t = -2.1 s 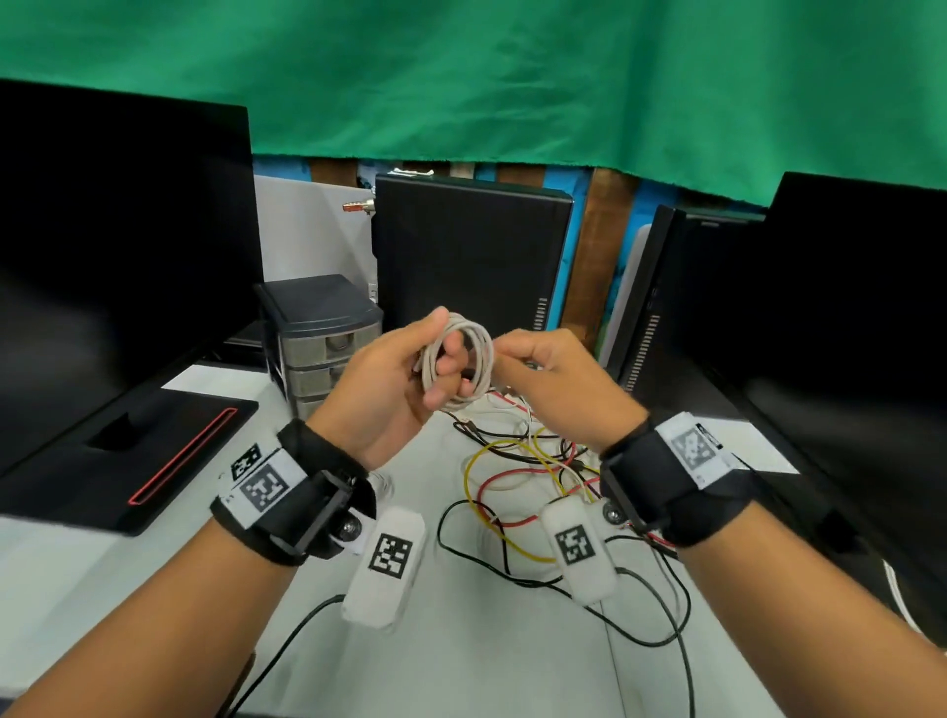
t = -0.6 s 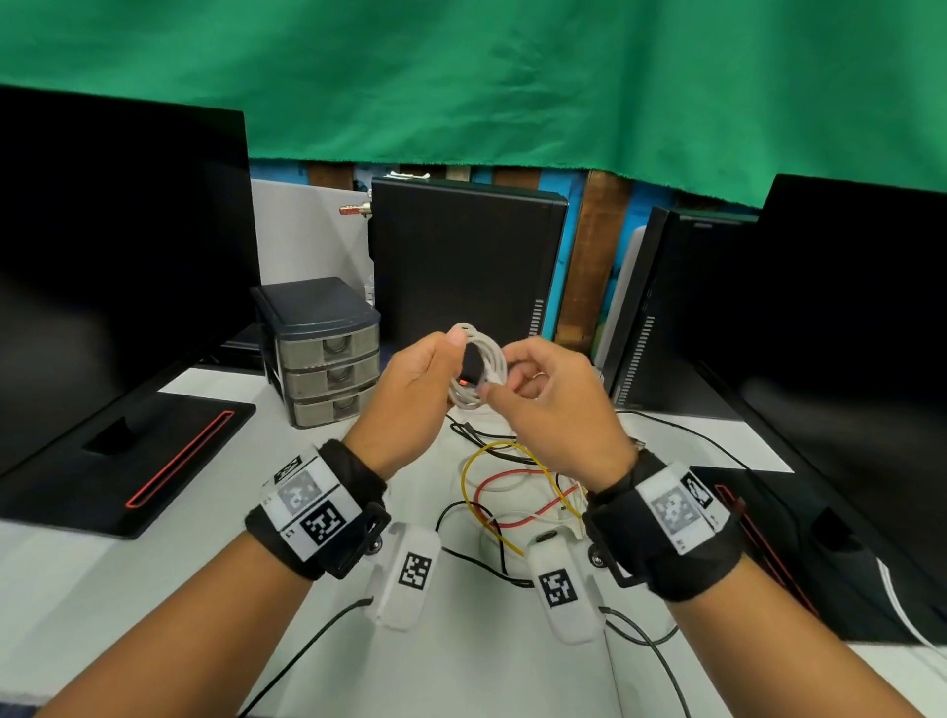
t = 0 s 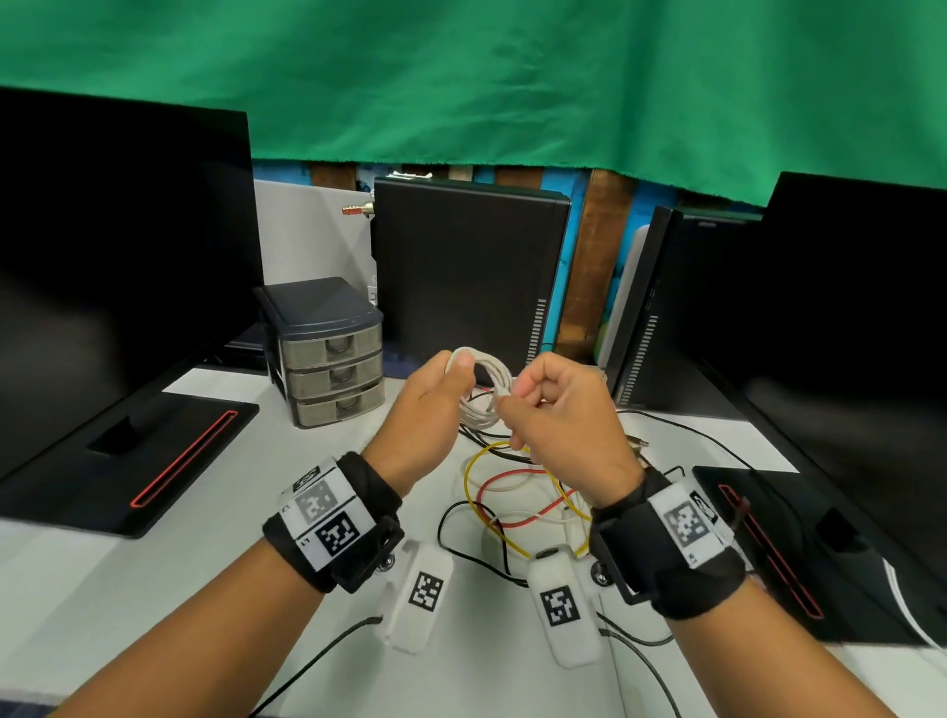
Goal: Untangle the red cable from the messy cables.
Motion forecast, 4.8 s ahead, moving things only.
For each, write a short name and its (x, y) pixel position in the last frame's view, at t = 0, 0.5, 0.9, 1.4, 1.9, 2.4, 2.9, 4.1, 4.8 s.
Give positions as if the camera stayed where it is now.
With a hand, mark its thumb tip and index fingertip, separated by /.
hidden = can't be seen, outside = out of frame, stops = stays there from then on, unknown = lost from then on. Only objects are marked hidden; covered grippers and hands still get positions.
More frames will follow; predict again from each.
coiled white cable: (479, 386) (482, 387) (468, 388) (481, 363) (454, 381) (456, 387) (461, 393) (481, 422) (511, 415)
left hand: (465, 347)/(481, 383) (466, 367)/(468, 387) (459, 374)/(450, 396) (433, 344)/(428, 381) (440, 343)/(460, 343) (443, 359)/(458, 354) (464, 345)/(476, 348) (491, 396)/(497, 404) (503, 392)/(527, 368)
right hand: (499, 397)/(512, 396) (501, 393)/(512, 392) (470, 378)/(460, 365) (491, 346)/(477, 329) (463, 366)/(470, 354) (479, 375)/(489, 371) (486, 379)/(489, 387) (531, 413)/(510, 426) (532, 431)/(519, 432)

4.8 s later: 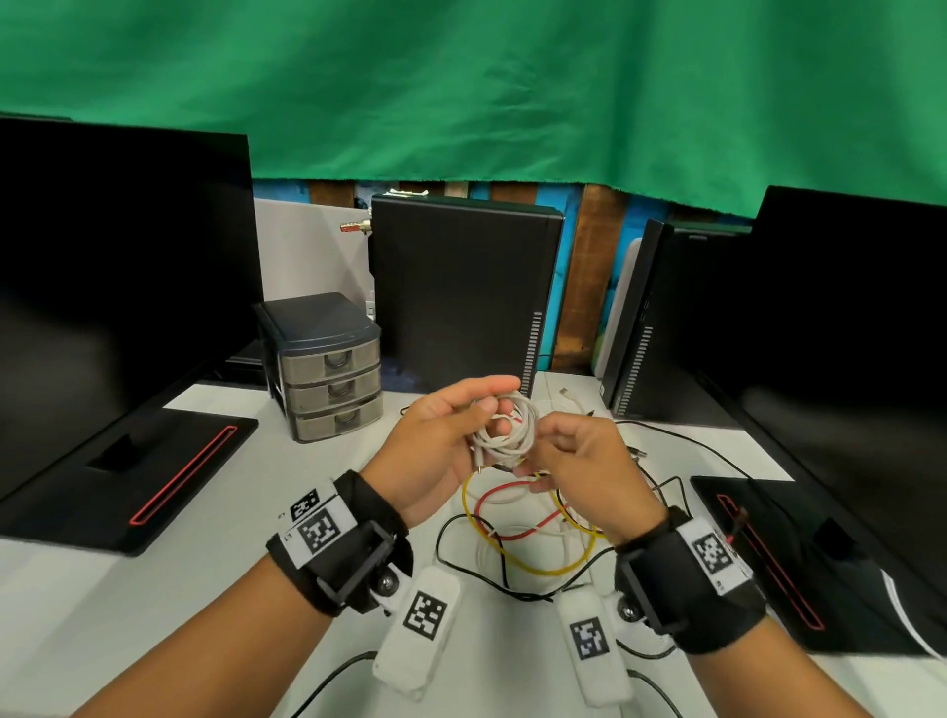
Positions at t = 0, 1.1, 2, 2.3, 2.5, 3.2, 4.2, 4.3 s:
coiled white cable: (505, 429) (500, 430) (423, 472) (427, 479) stops
black USB cable: (500, 580) (500, 580) (500, 580) (500, 580) (500, 580) (547, 577) (541, 516) (550, 514)
left hand: (497, 406)/(520, 382) (505, 416)/(512, 396) (427, 447)/(430, 450) (436, 441)/(433, 436) (511, 548)/(498, 535) (525, 571)/(514, 563) (415, 345)/(420, 363) (442, 376)/(448, 393)
right hand: (527, 444)/(514, 446) (500, 435)/(518, 419) (512, 492)/(521, 502) (542, 508)/(541, 515) (524, 561)/(531, 550) (550, 583)/(562, 601) (676, 484)/(665, 495) (699, 463)/(692, 458)

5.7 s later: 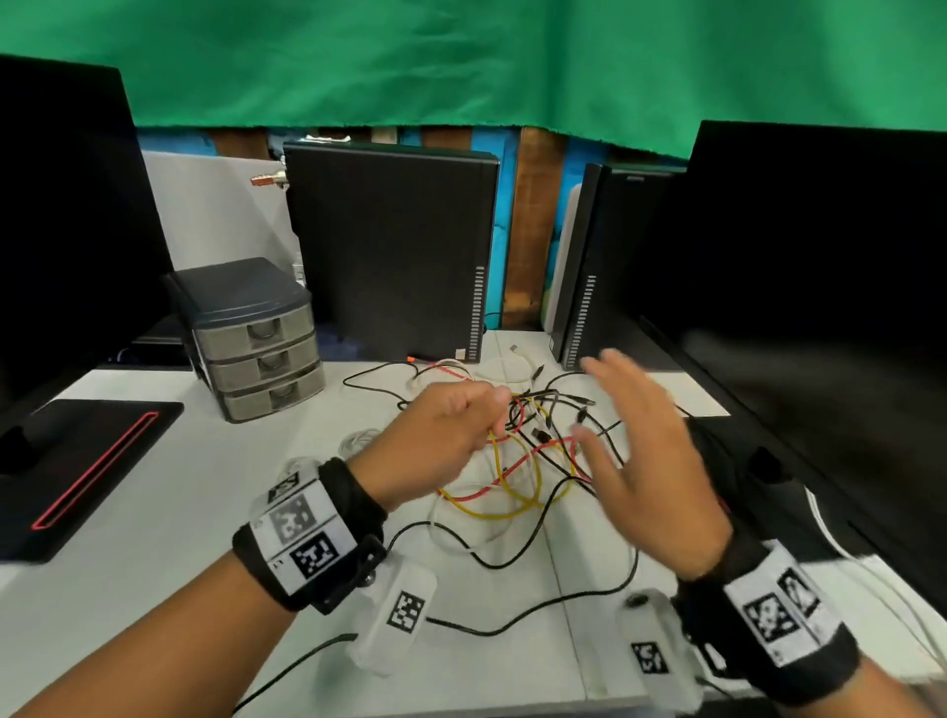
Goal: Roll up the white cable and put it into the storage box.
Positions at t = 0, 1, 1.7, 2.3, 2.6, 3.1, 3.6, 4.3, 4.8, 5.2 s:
black USB cable: (525, 533) (556, 491) (554, 490) (555, 486) (545, 475) (533, 441) (471, 405) (479, 387) (569, 457) (474, 406)
left hand: (503, 384)/(495, 433) (550, 396)/(570, 454) (540, 418)/(554, 467) (525, 399)/(550, 434) (539, 410)/(579, 435) (515, 417)/(518, 451) (452, 339)/(493, 343) (463, 332)/(514, 355) (557, 424)/(588, 490) (475, 352)/(510, 391)
right hand: (578, 427)/(581, 368) (600, 394)/(583, 396) (576, 418)/(558, 431) (563, 468)/(543, 496) (568, 415)/(545, 443) (547, 451)/(538, 471) (490, 508)/(470, 521) (496, 507)/(499, 536) (605, 405)/(582, 408) (503, 522)/(493, 546)

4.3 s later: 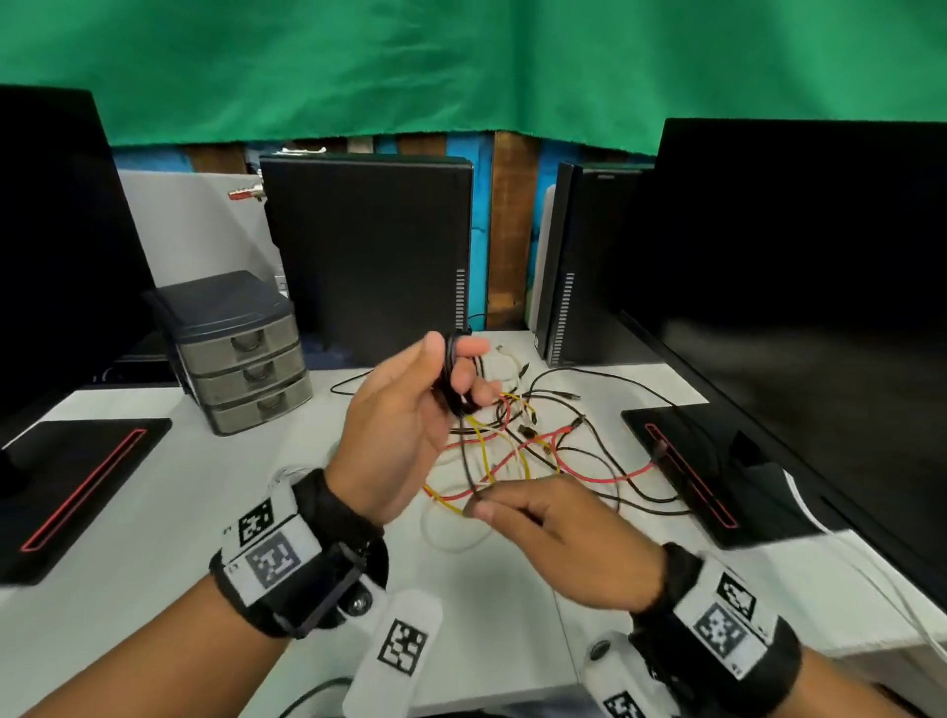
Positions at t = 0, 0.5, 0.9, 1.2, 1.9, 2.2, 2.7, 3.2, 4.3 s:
black USB cable: (456, 385) (539, 448) (448, 404) (520, 442) (527, 440) (483, 424) (507, 449) (504, 452) (498, 407)
left hand: (436, 333)/(486, 352) (526, 414)/(557, 474) (448, 351)/(484, 386) (522, 399)/(554, 450) (519, 403)/(528, 469) (475, 338)/(474, 410) (495, 364)/(545, 420) (497, 364)/(505, 427) (469, 373)/(488, 399)
right hand: (478, 499)/(483, 526) (574, 395)/(552, 399) (480, 510)/(474, 534) (580, 389)/(561, 412) (571, 402)/(547, 415) (519, 438)/(486, 441) (560, 407)/(542, 403) (512, 443)/(496, 458) (516, 429)/(506, 437)

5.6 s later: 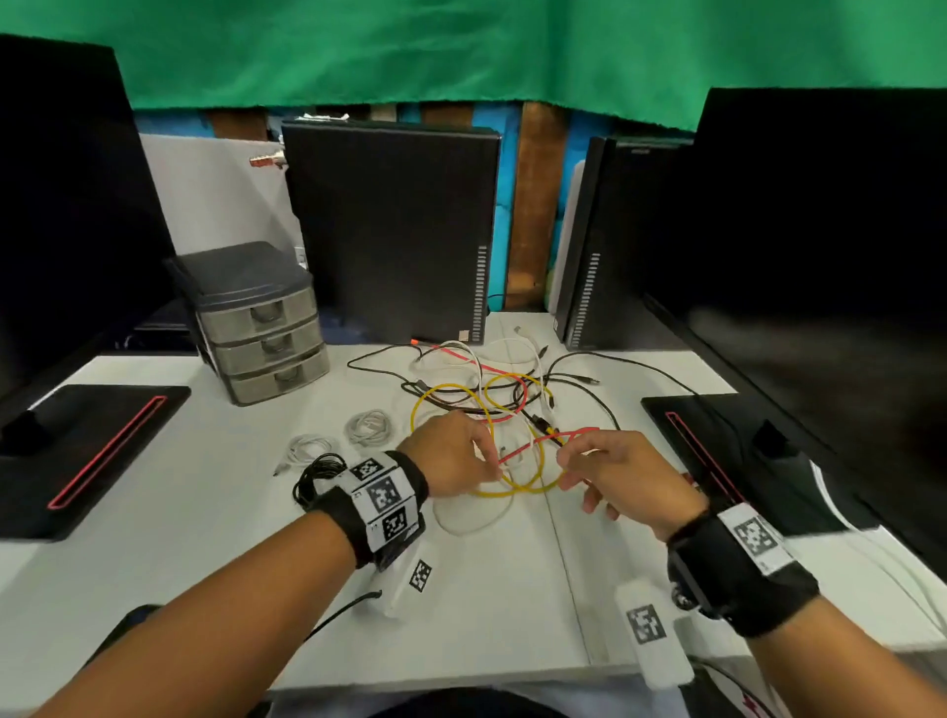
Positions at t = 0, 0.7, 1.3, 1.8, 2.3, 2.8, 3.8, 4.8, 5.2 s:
yellow cable: (488, 432) (519, 406) (529, 356) (583, 359) (644, 420) (529, 408) (573, 352) (499, 411) (440, 373)
left hand: (502, 473)/(498, 470) (493, 411)/(489, 422) (463, 336)/(471, 353) (530, 403)/(533, 410) (502, 323)/(508, 329) (486, 361)/(480, 365) (543, 353)/(543, 334) (471, 382)/(501, 388) (428, 389)/(448, 438)
right hand: (562, 457)/(560, 466) (533, 448)/(537, 389) (569, 425)/(583, 390) (602, 417)/(604, 316) (522, 486)/(529, 430) (482, 508)/(535, 512) (610, 424)/(617, 428) (493, 494)/(476, 508) (462, 388)/(462, 393)

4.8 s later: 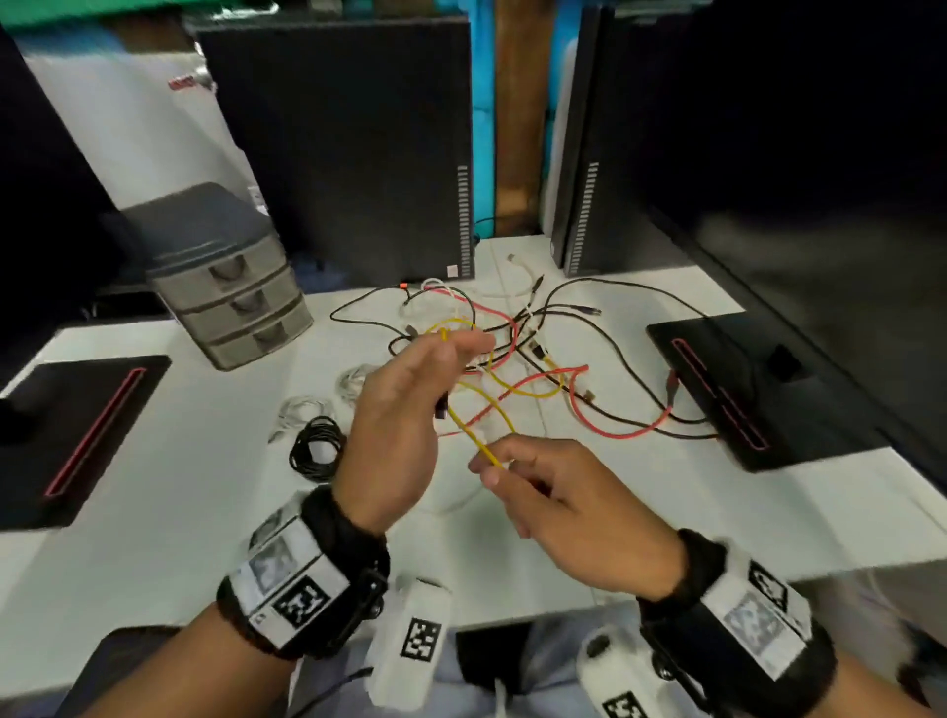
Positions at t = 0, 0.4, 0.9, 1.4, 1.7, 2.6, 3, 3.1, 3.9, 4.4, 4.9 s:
yellow cable: (476, 407) (456, 375) (470, 360) (461, 344) (450, 365) (468, 361) (467, 341) (471, 342) (474, 355) (441, 335) (376, 377)
left hand: (453, 346)/(488, 348) (404, 360)/(432, 412) (449, 347)/(466, 400) (420, 291)/(456, 331) (376, 278)/(412, 283) (401, 412)/(430, 416) (429, 344)/(456, 355) (445, 344)/(465, 358) (444, 316)/(451, 373) (411, 275)/(433, 291) (313, 240)/(344, 243)
right hand: (487, 462)/(471, 476) (444, 352)/(445, 358) (528, 329)/(513, 342) (541, 335)/(515, 333) (537, 358)/(513, 371) (535, 363)/(519, 355) (518, 377)/(500, 372) (520, 365)/(502, 357) (516, 330)/(499, 328) (494, 348)/(473, 352) (441, 409)/(418, 418)

